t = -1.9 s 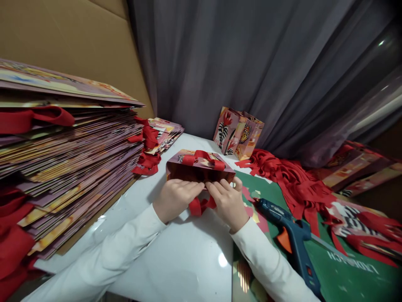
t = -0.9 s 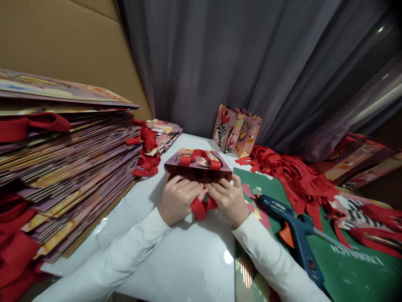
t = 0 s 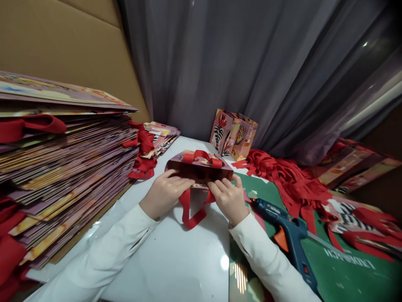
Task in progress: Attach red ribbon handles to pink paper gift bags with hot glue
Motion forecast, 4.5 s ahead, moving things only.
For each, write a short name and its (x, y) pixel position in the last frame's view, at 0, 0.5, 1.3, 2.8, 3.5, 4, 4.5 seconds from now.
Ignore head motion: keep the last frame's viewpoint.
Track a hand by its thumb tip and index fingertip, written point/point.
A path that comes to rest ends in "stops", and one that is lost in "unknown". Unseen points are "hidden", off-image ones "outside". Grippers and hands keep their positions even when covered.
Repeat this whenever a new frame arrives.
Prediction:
left hand: (190, 184)/(195, 184) (186, 180)/(191, 179) (179, 179)/(187, 179) (188, 188)/(197, 183) (191, 194)/(196, 192) (187, 190)/(192, 189) (178, 183)/(187, 183)
right hand: (213, 184)/(210, 186) (218, 180)/(214, 180) (221, 179)/(217, 179) (219, 180)/(213, 179) (204, 192)/(203, 192) (209, 188)/(206, 191) (215, 182)/(213, 185)

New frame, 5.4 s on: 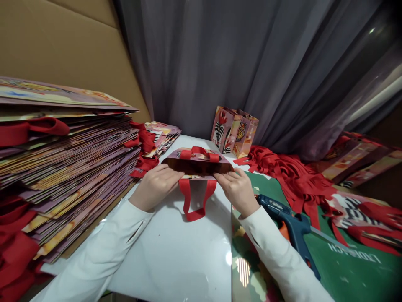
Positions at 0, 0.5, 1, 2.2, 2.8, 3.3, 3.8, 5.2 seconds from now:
left hand: (183, 178)/(185, 176) (178, 177)/(184, 178) (177, 177)/(187, 175) (195, 188)/(198, 187) (196, 188)/(199, 184) (192, 188)/(196, 188) (190, 184)/(194, 183) (181, 177)/(186, 176)
right hand: (220, 177)/(214, 175) (223, 176)/(218, 177) (223, 177)/(216, 176) (206, 191)/(201, 185) (206, 188)/(202, 187) (203, 190)/(202, 190) (208, 187)/(204, 185) (221, 178)/(214, 179)

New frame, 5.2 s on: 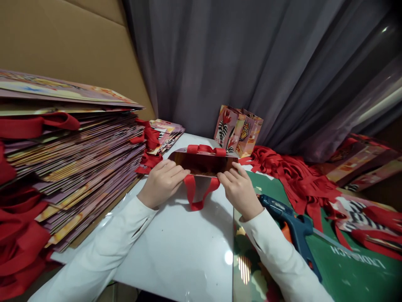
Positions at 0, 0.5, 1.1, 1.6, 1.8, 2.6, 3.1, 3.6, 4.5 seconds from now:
pink gift bag with red handles: (203, 165) (202, 165) (201, 166) (201, 164) (198, 166) (201, 180) (208, 188) (212, 171) (209, 160)
left hand: (185, 174)/(190, 174) (179, 172)/(179, 160) (179, 168)/(181, 165) (178, 167)/(169, 154) (179, 167)/(169, 143) (179, 177)/(180, 182) (189, 171)/(187, 170) (191, 177)/(194, 170) (186, 167)/(185, 162)
right hand: (224, 176)/(217, 177) (225, 176)/(221, 168) (228, 175)/(224, 171) (230, 174)/(231, 173) (225, 175)/(232, 161) (223, 183)/(214, 181) (245, 160)/(236, 156) (232, 165)/(230, 168) (212, 181)/(215, 177)

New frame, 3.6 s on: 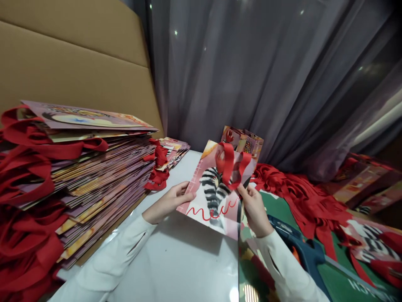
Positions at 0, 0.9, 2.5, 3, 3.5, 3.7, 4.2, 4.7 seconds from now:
pink gift bag with red handles: (217, 189) (214, 178) (204, 268) (202, 230) (211, 134) (129, 99) (99, 122) (72, 119)
left hand: (198, 194)/(200, 187) (193, 184)/(192, 179) (216, 234)/(215, 236) (191, 188)/(194, 190) (175, 172)/(184, 180) (185, 183)/(186, 188) (190, 191)/(192, 194) (191, 192)/(193, 195)
right hand: (236, 184)/(234, 186) (217, 199)/(220, 195) (249, 181)/(248, 182) (240, 208)/(229, 201) (209, 127)/(216, 136) (148, 108)/(145, 107) (125, 130)/(106, 124) (100, 125)/(79, 120)

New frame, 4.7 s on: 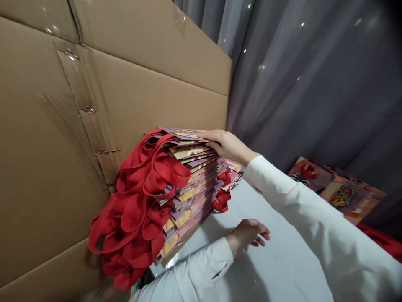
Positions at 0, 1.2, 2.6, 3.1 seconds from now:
pink zebra and butterfly gift bag: (310, 178) (310, 178) (300, 186) (286, 218)
left hand: (267, 230)/(267, 234) (268, 230)/(267, 234) (258, 226)/(266, 215) (269, 241)/(280, 241)
right hand: (206, 142)/(194, 137) (194, 160)/(197, 141) (324, 189)/(317, 184) (293, 257)/(289, 251)

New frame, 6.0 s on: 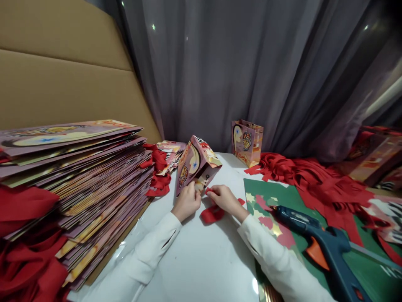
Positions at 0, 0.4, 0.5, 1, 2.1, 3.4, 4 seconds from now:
red ribbon strip: (214, 214) (213, 215) (213, 215) (214, 215) (211, 215) (211, 212) (223, 213)
left hand: (196, 193)/(197, 185) (196, 194)/(197, 184) (197, 194)/(198, 185) (197, 195)/(199, 187) (201, 195)/(200, 189) (201, 192)/(201, 187) (199, 185)/(198, 181)
right hand: (207, 191)/(211, 199) (206, 195)/(209, 203) (206, 195)/(209, 202) (207, 197)/(206, 203) (208, 194)/(207, 197) (207, 193)/(209, 197) (212, 215)/(217, 220)

